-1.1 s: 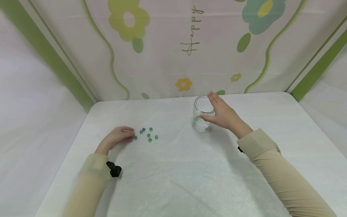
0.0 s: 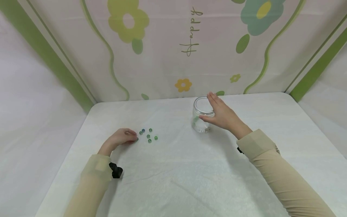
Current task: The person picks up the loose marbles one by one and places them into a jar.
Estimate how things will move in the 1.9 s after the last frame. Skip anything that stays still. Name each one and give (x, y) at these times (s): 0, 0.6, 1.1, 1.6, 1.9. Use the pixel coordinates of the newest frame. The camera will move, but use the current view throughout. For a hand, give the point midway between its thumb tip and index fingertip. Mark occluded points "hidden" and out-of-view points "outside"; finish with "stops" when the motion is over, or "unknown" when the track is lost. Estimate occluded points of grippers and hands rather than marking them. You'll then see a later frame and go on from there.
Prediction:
green glass marble: (137, 139) (139, 129) (149, 113) (165, 104) (178, 103)
left hand: (136, 138) (137, 128) (144, 112) (162, 102) (174, 101)

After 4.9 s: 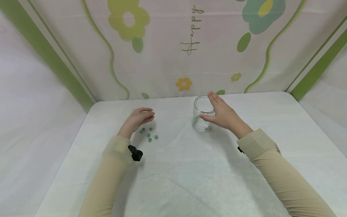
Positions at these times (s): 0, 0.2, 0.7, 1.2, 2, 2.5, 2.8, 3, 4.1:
green glass marble: (141, 132) (141, 132) (141, 132) (141, 132) (141, 132) (141, 132) (141, 126) (144, 122) (174, 103)

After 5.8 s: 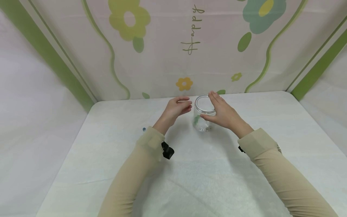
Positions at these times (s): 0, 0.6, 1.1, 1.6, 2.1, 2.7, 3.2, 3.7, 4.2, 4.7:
blue glass marble: (144, 129) (144, 129) (144, 129) (144, 129) (144, 129) (145, 129) (145, 129) (150, 119) (161, 106) (177, 99)
left hand: (190, 101) (164, 107) (150, 112) (142, 119) (140, 125) (143, 126) (143, 126) (147, 117) (157, 105) (174, 97)

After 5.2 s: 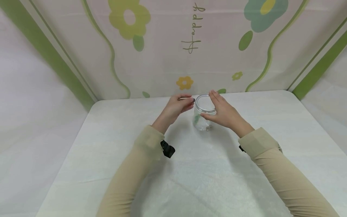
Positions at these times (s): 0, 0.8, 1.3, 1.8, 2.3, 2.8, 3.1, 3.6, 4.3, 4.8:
blue glass marble: hidden (200, 99) (198, 112) (196, 125) stops

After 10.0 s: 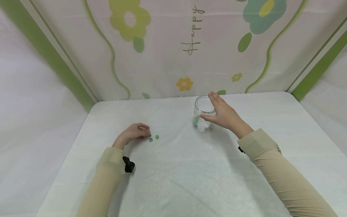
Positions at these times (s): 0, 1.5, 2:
green glass marble: (150, 135) (167, 112) (181, 102)
left hand: (148, 131) (164, 108) (178, 100)

